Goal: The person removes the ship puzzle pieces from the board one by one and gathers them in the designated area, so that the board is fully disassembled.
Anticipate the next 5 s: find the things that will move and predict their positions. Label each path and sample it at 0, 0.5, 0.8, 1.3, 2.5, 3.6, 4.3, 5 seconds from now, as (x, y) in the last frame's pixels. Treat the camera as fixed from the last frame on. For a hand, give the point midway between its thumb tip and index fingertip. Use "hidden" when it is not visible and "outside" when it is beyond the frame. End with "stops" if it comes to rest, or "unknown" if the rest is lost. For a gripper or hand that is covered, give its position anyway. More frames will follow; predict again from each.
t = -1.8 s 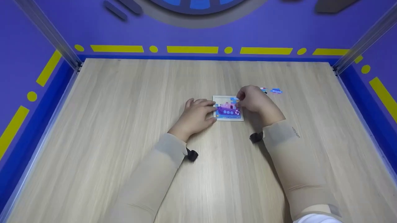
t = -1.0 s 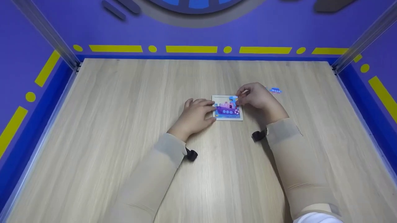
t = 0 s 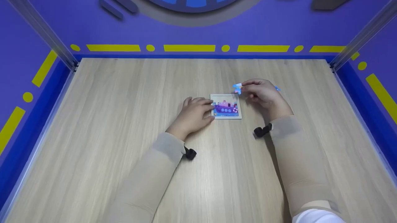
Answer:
light blue sky puzzle piece: (238, 89) (256, 78) (276, 74) (287, 80) (286, 90) stops
right hand: (243, 90) (262, 79) (281, 75) (291, 81) (290, 93) (289, 85) (248, 83) (226, 103)

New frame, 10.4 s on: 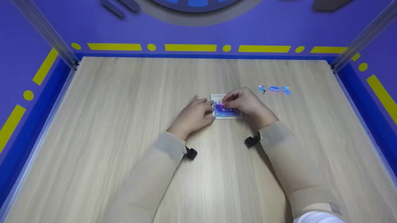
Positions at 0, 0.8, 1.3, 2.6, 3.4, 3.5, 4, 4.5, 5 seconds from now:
purple ship bow puzzle piece: (219, 106) (219, 106) (219, 105) (247, 90) (263, 95) (265, 95) (266, 99) stops
right hand: (225, 106) (225, 108) (226, 107) (253, 92) (269, 96) (271, 97) (271, 101) (272, 99) (258, 92)

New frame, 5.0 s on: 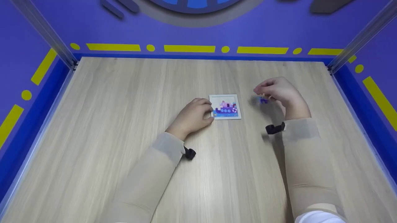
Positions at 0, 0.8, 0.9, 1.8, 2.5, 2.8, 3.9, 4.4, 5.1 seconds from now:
right hand: (256, 93) (231, 106) (229, 107) (227, 108) (227, 108) (227, 108) (229, 105) stops

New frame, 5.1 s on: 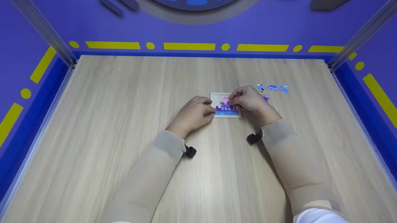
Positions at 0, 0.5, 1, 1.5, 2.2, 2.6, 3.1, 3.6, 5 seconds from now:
pink ship cabin puzzle piece: (225, 102) (226, 101) (230, 97) (247, 87) (269, 85) (275, 91) (276, 96) (276, 97) hidden
right hand: (230, 104) (231, 104) (235, 98) (251, 89) (273, 86) (277, 91) (279, 97) (278, 98) (253, 94)

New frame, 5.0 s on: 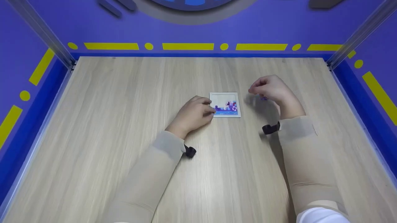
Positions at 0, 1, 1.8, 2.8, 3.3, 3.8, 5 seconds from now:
ship stern puzzle piece with lifebuoy: (233, 105) (233, 105) (233, 105) (227, 103) (227, 102) (227, 101) (228, 94)
right hand: (252, 93) (236, 98) (232, 106) (232, 106) (234, 102) (235, 101) (232, 93)

